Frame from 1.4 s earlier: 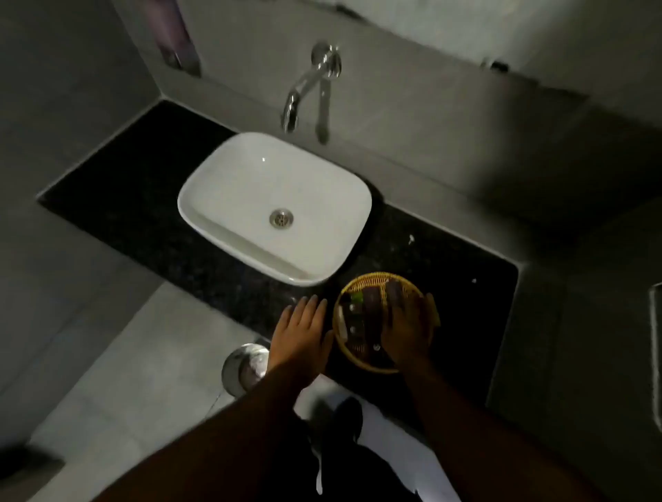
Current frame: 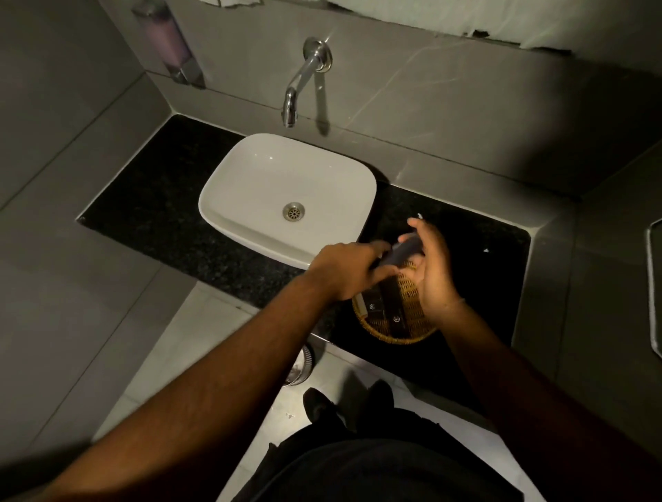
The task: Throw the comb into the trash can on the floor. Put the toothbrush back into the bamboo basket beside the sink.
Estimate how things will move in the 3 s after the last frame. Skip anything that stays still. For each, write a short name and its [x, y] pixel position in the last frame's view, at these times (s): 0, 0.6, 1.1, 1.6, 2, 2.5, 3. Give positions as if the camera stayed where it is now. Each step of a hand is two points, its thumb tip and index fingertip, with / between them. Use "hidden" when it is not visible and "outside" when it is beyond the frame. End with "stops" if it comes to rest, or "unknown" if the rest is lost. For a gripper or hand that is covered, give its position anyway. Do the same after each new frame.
long dark cardboard sleeve: [401, 252] [374, 263] [303, 257] [238, 377] [260, 357] hidden hidden
white toothbrush: hidden hidden [353, 304] [358, 316] [352, 323] [414, 300] [406, 292]
left hand: [397, 264]/[389, 251] [391, 248]/[391, 219] [276, 226]/[273, 224] [231, 383]/[221, 389] [215, 342]/[225, 347] [384, 307]/[401, 290] [411, 281]/[410, 287]
right hand: [415, 228]/[407, 225] [374, 286]/[359, 291] [348, 298]/[350, 318] [370, 326]/[371, 348] [362, 327]/[363, 351] [414, 282]/[407, 288] [424, 289]/[426, 294]

